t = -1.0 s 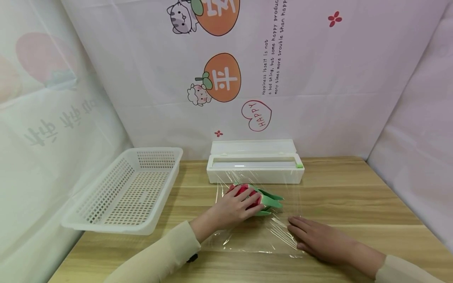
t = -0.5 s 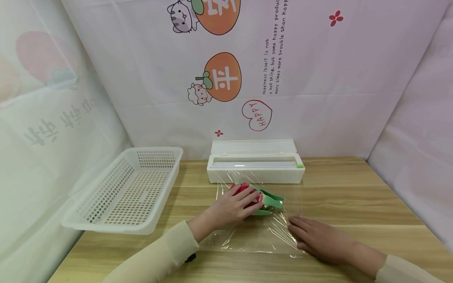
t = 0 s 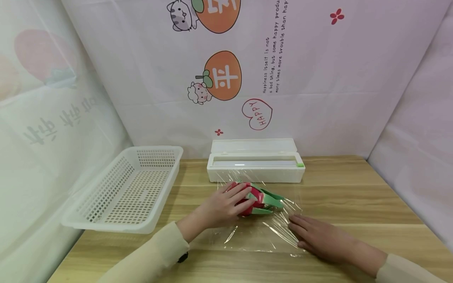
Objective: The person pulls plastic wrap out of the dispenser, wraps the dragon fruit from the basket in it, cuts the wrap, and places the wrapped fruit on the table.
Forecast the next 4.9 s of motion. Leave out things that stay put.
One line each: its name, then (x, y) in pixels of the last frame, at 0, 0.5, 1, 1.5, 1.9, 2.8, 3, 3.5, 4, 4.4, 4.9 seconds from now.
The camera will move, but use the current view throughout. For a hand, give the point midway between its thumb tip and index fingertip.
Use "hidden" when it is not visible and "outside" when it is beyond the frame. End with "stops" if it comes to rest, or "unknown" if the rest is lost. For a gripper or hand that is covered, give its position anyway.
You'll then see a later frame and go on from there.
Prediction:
left hand: (252, 210) (241, 209) (231, 218) (226, 228) (224, 240) (222, 246) (220, 245) (216, 243) (216, 241) (217, 236) (219, 232)
right hand: (297, 233) (297, 232) (298, 233) (300, 236) (302, 237) (304, 249) (305, 249) (306, 247) (307, 245) stops

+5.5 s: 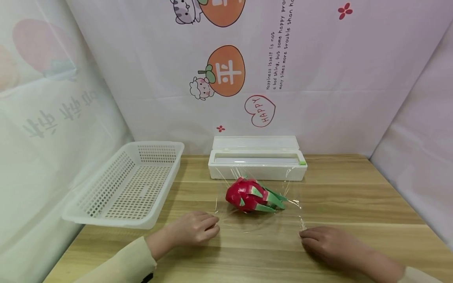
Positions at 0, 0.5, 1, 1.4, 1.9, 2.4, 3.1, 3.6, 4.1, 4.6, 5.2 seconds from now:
clear plastic wrap sheet: (258, 211) (259, 208) (259, 204) (258, 201) (259, 198) (258, 195) (258, 194) stops
left hand: (221, 227) (223, 219) (224, 213) (221, 210) (223, 205) (226, 201) (234, 204) (235, 203) (236, 201) (237, 199) (239, 198)
right hand: (310, 243) (310, 233) (310, 219) (312, 212) (310, 205) (301, 202) (291, 203) (283, 203) (279, 203) stops

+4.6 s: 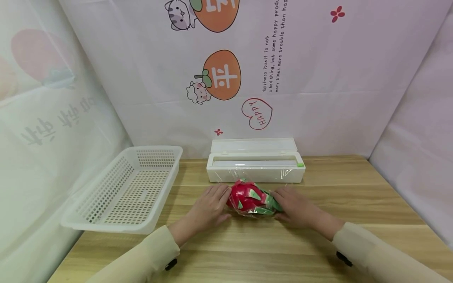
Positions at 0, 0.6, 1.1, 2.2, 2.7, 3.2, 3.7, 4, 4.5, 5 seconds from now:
left hand: (235, 202) (237, 201) (239, 198) (239, 196) (236, 190) (239, 196) (238, 200) stops

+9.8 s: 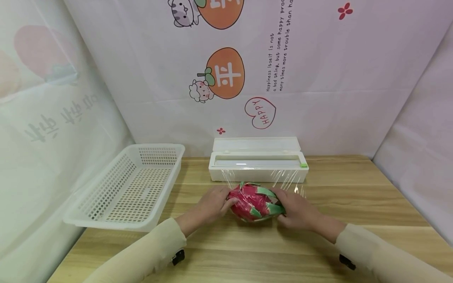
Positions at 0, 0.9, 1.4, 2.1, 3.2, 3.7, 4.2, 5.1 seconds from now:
left hand: (239, 199) (239, 194) (250, 205) (249, 202) stops

